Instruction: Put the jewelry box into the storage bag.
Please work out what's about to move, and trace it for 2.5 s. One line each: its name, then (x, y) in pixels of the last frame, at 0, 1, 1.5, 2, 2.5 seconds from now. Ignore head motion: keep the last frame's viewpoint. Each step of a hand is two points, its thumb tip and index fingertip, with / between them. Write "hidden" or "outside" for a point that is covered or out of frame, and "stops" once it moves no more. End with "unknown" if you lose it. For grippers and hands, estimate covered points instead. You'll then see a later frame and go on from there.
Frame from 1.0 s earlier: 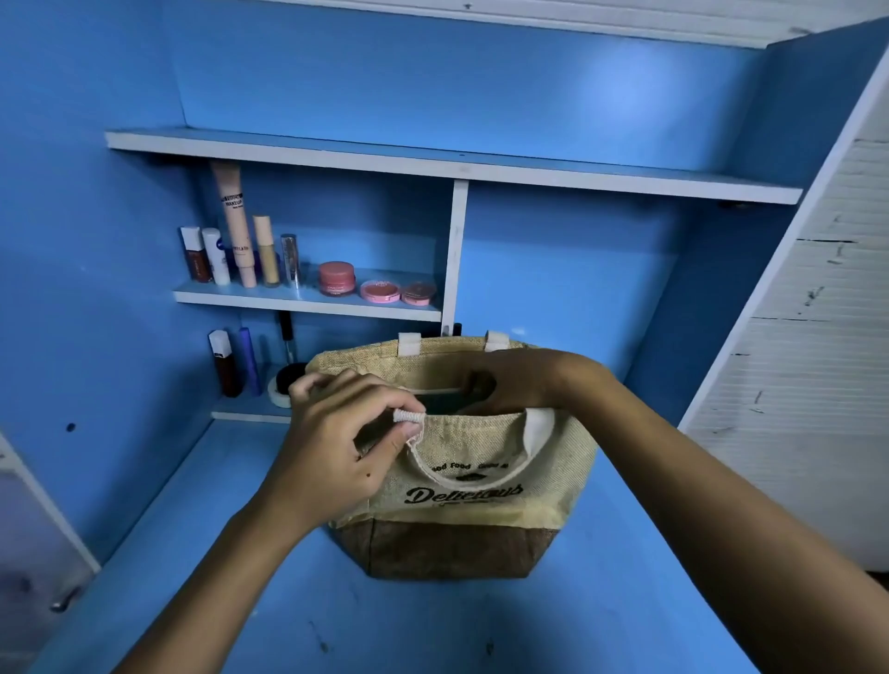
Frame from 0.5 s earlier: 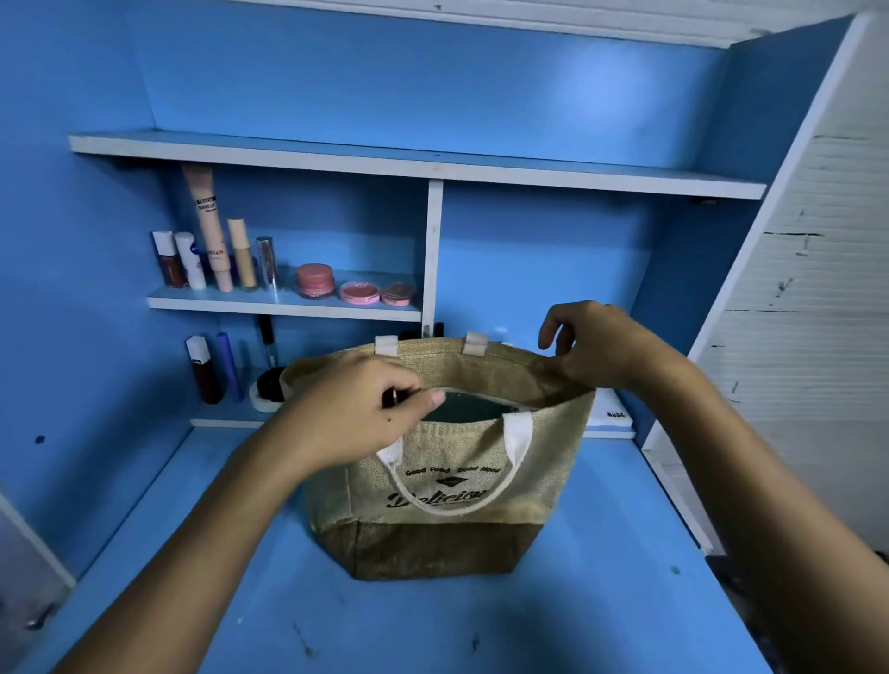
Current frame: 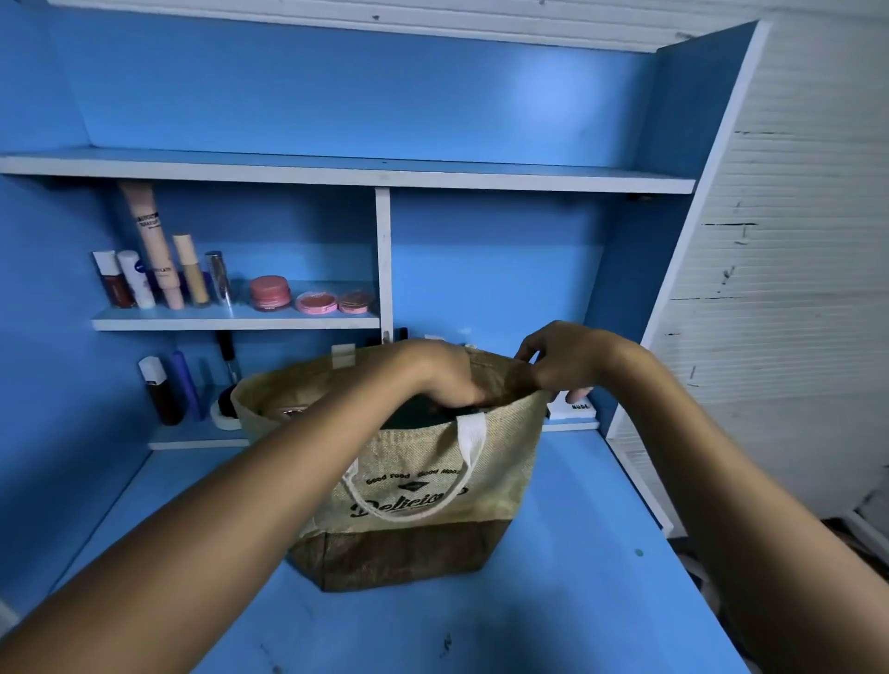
burlap tote bag with white handles: (403, 475) (403, 477) (398, 473) (455, 475) (596, 524)
left hand: (487, 393)/(453, 403) (370, 397)/(345, 390) (260, 383)/(230, 387) (336, 352)/(327, 342) (506, 347)/(515, 348)
right hand: (514, 379)/(512, 379) (541, 392)/(528, 400) (539, 388)/(528, 398) (583, 420)/(564, 416) (762, 529)/(707, 506)

